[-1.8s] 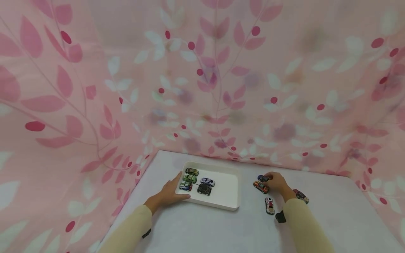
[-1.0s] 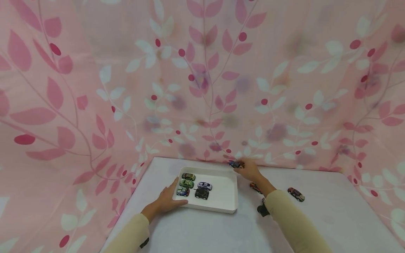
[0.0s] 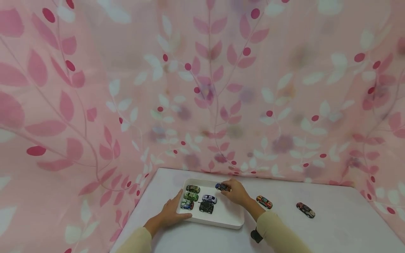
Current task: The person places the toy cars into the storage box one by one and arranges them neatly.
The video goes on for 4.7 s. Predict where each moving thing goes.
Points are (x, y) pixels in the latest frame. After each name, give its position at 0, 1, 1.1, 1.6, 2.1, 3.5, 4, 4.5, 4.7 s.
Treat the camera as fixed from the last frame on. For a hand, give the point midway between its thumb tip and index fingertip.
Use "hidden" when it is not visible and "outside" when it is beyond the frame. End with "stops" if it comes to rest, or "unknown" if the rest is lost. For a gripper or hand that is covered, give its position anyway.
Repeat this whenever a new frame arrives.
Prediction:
dark blue toy car: (223, 188) (220, 187) (219, 187) (216, 188) (214, 192) stops
right hand: (220, 188) (218, 189) (216, 189) (213, 192) (213, 193) (214, 189) (235, 178) (274, 188) (281, 191)

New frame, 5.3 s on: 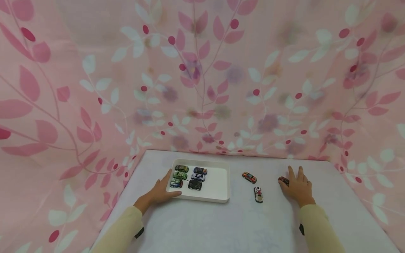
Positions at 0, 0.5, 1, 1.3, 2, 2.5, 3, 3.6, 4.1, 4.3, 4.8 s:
red and black toy car: (285, 182) (289, 181) (279, 179) (274, 180) (269, 175) (258, 167) (243, 167) (225, 173) (217, 182) (216, 184) (215, 185)
right hand: (284, 175) (288, 183) (279, 182) (274, 183) (267, 177) (256, 169) (238, 169) (221, 176) (214, 184) (212, 186) (212, 187)

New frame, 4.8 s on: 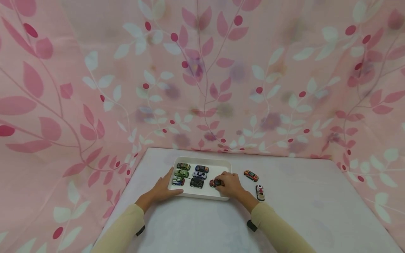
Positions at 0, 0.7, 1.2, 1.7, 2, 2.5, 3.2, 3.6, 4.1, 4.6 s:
right hand: (214, 185) (213, 186) (222, 170) (251, 167) (257, 168) (262, 168) (260, 167) (258, 169) (250, 174) (249, 175)

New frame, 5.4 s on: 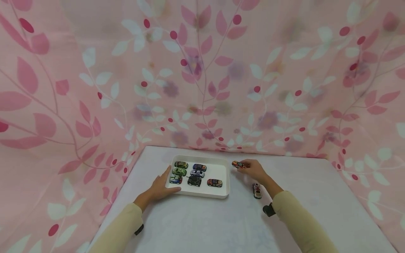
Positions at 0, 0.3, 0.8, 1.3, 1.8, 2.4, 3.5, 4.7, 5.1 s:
orange toy car: (239, 164) (232, 165) (222, 168) (216, 172) stops
right hand: (237, 167) (230, 167) (219, 171) (213, 174) (212, 174) (212, 174) (212, 167) (264, 169) (262, 173)

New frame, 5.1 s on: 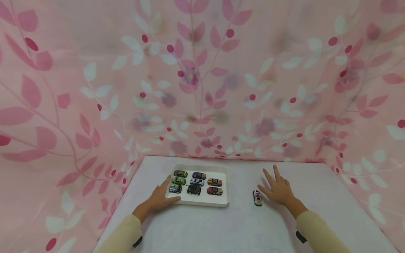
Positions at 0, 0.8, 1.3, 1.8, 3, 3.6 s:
white and red toy car: (258, 198) (258, 198) (255, 196) (248, 189) (214, 174) (213, 175)
right hand: (262, 179) (256, 189) (254, 196) (247, 193) (212, 175) (213, 175)

